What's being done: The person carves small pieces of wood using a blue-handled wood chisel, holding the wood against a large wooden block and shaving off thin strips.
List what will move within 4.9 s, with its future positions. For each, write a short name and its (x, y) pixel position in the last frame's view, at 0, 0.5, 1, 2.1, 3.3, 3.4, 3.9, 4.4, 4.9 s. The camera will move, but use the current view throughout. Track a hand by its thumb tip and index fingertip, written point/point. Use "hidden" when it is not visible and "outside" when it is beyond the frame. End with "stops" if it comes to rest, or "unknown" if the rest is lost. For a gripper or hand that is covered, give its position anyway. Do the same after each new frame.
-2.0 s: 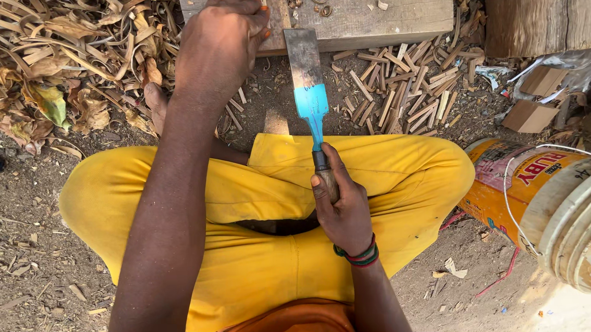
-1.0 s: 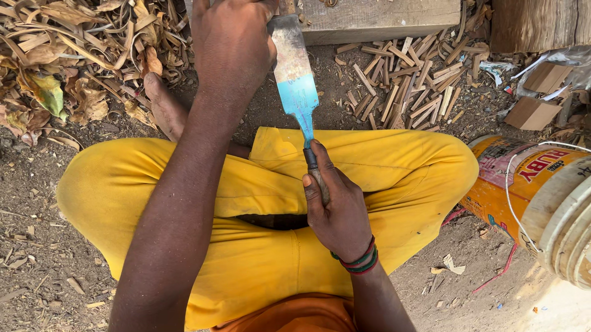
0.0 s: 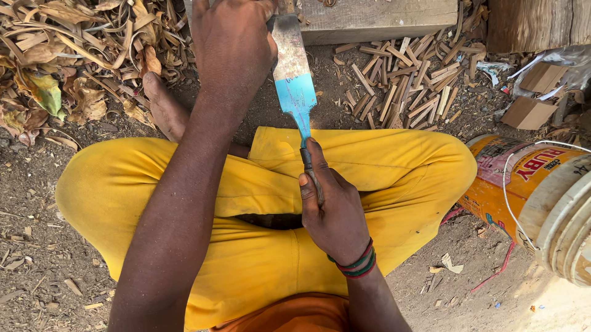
wood chisel with blue-painted blade: (301, 111) (286, 108) (283, 78) (302, 101) (329, 89) (335, 97) (320, 110) (305, 117) (302, 112)
left hand: (251, 31)/(268, 10) (294, 86)/(290, 72) (288, 42)/(288, 23) (265, 36)/(271, 20) (267, 30)/(268, 15) (263, 27)/(277, 10) (258, 26)/(263, 16) (256, 33)/(261, 10) (253, 32)/(259, 12)
right hand: (304, 180)/(311, 141) (291, 178)/(302, 142) (279, 137)/(292, 96) (305, 168)/(312, 129) (320, 151)/(333, 113) (329, 158)/(341, 121) (317, 174)/(330, 135) (308, 182)/(316, 146) (303, 178)/(311, 140)

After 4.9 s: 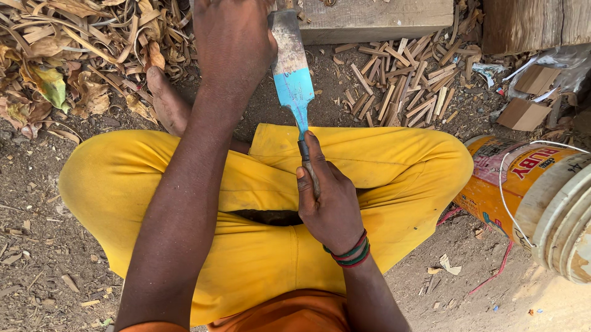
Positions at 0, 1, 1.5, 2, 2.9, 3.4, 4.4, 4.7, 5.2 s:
wood chisel with blue-painted blade: (298, 105) (289, 66) (303, 109) (297, 109) (289, 70) (313, 75) (300, 103) (290, 104) (285, 63)
left hand: (251, 27)/(257, 7) (265, 24)/(265, 8) (250, 17)/(257, 6) (248, 26)/(254, 7) (283, 44)/(283, 12) (252, 21)/(256, 1) (246, 20)/outside (284, 47)/(288, 28) (276, 28)/(276, 17)
right hand: (299, 170)/(307, 133) (287, 135)/(300, 94) (307, 171)/(316, 138) (301, 172)/(309, 138) (285, 145)/(296, 103) (301, 135)/(317, 98) (303, 169)/(310, 130) (293, 165)/(302, 126) (279, 125)/(287, 85)

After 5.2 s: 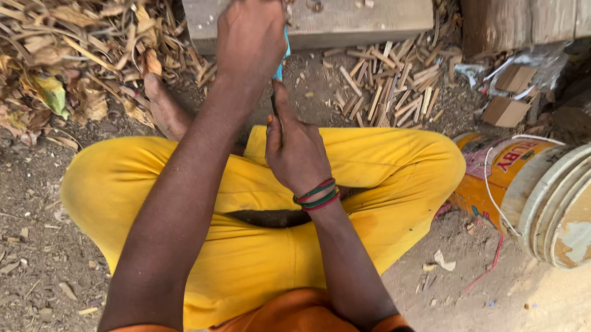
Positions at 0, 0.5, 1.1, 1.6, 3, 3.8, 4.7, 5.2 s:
wood chisel with blue-painted blade: (279, 57) (336, 88) (306, 109) (307, 104) (291, 102) (292, 101) (273, 68) (321, 83)
left hand: (268, 23)/(269, 13) (245, 10)/outside (255, 21)/(258, 5) (261, 16)/outside (250, 25)/outside (248, 27)/outside (276, 35)/(275, 24) (241, 5)/outside
right hand: (274, 119)/(282, 79) (312, 153)/(335, 111) (303, 172)/(319, 132) (304, 168)/(318, 132) (295, 168)/(302, 133) (296, 165)/(304, 129) (276, 127)/(286, 88) (313, 149)/(326, 115)

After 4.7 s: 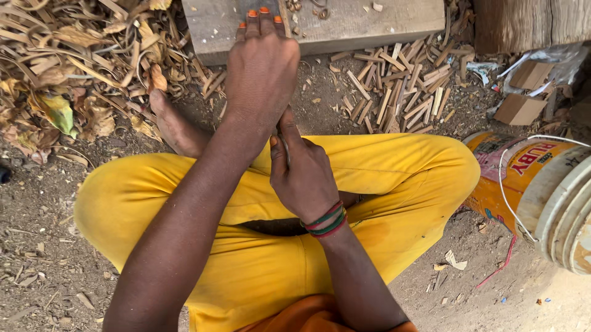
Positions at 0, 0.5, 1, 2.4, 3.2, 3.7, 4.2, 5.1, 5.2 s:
wood chisel with blue-painted blade: (275, 83) (323, 99) (302, 124) (282, 67) (301, 110) (274, 81) (328, 97) (318, 92) (318, 94)
small thin wood strip: hidden (275, 5) outside hidden hidden hidden (265, 2) outside outside
left hand: (278, 49)/(277, 38) (241, 22)/outside (250, 41)/(268, 11) (280, 30)/(280, 5) (248, 28)/(261, 11) (279, 57)/(277, 58) (263, 33)/outside (266, 37)/(267, 19) (269, 36)/(269, 17)
right hand: (278, 143)/(288, 104) (316, 166)/(329, 131) (306, 187)/(313, 151) (278, 136)/(291, 93) (303, 176)/(313, 140) (276, 147)/(288, 105) (322, 149)/(331, 119) (309, 149)/(324, 115) (308, 149)/(323, 115)

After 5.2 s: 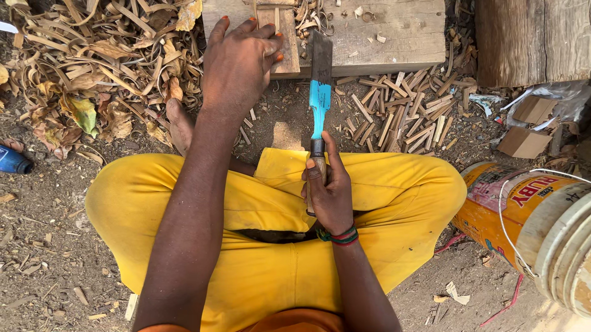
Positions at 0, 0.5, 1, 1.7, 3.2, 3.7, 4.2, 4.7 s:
wood chisel with blue-painted blade: (319, 113) (326, 122) (304, 130) (296, 111) (328, 119) stops
left hand: (277, 62)/(279, 46) (272, 65)/(281, 39) (258, 72)/(281, 40) (283, 74)/(280, 53) (269, 32)/outside (274, 35)/(259, 3) (273, 36)/(261, 3) (271, 37)/outside
right hand: (308, 162)/(324, 132) (314, 180)/(331, 148) (308, 190)/(317, 156) (292, 169)/(300, 133) (317, 168)/(331, 138) (313, 168)/(330, 138) stops

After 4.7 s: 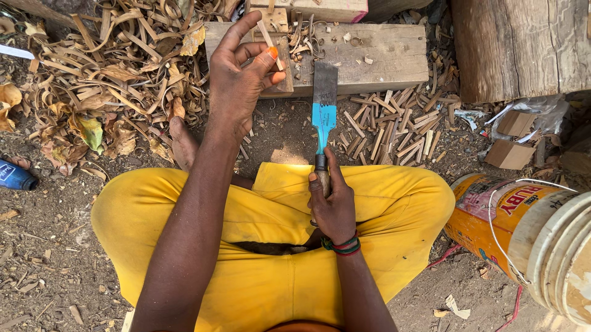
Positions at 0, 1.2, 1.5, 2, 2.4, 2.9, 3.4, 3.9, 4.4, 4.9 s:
wood chisel with blue-painted blade: (323, 130) (315, 129) (318, 130) (319, 131) (317, 130) (315, 129) (315, 128) (317, 130) (345, 131) (358, 135)
small thin wood strip: (271, 45) hidden hidden (266, 10) hidden hidden hidden hidden hidden hidden
left hand: (270, 57)/(254, 16) (275, 63)/(280, 40) (280, 68)/(286, 49) (257, 36)/(258, 25) (333, 77)/(340, 57) (348, 54)/(343, 46) (286, 43)/(286, 17) (301, 98)/(305, 75) (283, 104)/(304, 76) (284, 104)/(303, 80)
right hand: (310, 177)/(326, 148) (304, 173)/(318, 144) (304, 176)/(320, 146) (304, 175)/(320, 145) (300, 173)/(317, 142) (299, 176)/(317, 145) (301, 176)/(317, 146) (301, 175)/(318, 144) (327, 174)/(344, 148) (337, 173)/(355, 150)

